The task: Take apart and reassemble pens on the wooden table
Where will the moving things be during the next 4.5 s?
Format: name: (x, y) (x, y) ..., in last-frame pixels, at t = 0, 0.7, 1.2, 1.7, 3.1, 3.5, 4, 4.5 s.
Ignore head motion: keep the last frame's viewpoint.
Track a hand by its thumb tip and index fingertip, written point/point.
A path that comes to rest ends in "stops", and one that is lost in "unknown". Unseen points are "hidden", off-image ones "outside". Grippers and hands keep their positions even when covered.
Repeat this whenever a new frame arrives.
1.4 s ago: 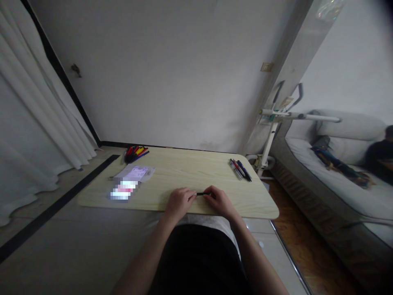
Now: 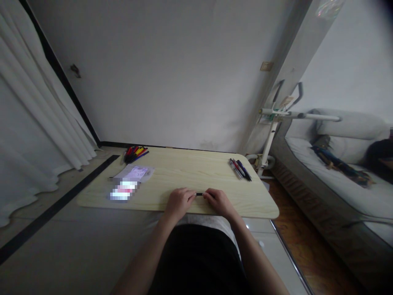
white pen with black grip: (197, 194) (197, 193) (197, 193) (197, 193) (197, 193) (197, 194) (198, 184) (206, 183)
left hand: (195, 196)/(197, 195) (195, 195)/(196, 195) (195, 196)/(197, 194) (194, 195)/(197, 195) (187, 194)/(193, 190) (187, 192)/(192, 188) (191, 193)/(190, 183) (191, 194)/(190, 184)

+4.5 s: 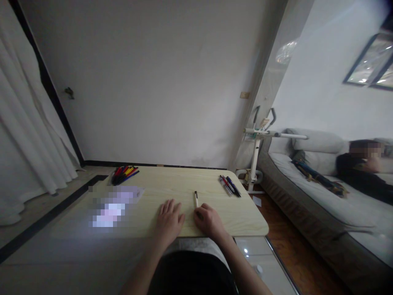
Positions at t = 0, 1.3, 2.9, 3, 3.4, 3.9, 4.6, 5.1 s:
white pen with black grip: (197, 202) (213, 191) (220, 185) stops
left hand: (183, 215)/(182, 205) (182, 215)/(182, 205) (181, 217)/(181, 206) (182, 217)/(181, 206) (181, 218)/(181, 206) (182, 217)/(181, 206) (154, 179)/(155, 176) unknown
right hand: (197, 214)/(196, 217) (216, 198)/(214, 199) (224, 192)/(224, 195) (224, 192)/(224, 194) (224, 192)/(224, 194) (221, 196)/(220, 197) (218, 205)/(216, 203) (219, 203)/(216, 202)

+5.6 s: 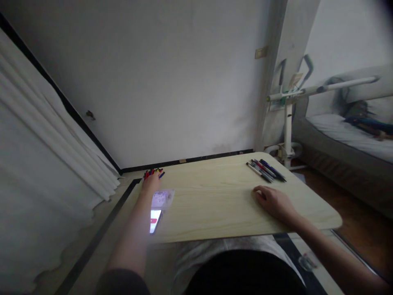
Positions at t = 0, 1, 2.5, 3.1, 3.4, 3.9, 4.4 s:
dark blue pen: (159, 177) (163, 179) (211, 179) (210, 180) stops
left hand: (160, 179)/(161, 174) (165, 178)/(164, 180) (214, 179)/(214, 185) (214, 180)/(215, 190) (214, 180)/(215, 192) (211, 180)/(214, 189) (212, 179)/(211, 190)
right hand: (259, 195)/(255, 192) (259, 194)/(255, 191) (225, 184)/(225, 194) (227, 187)/(227, 199) (227, 187)/(227, 198) (224, 183)/(224, 195) (223, 187)/(224, 198)

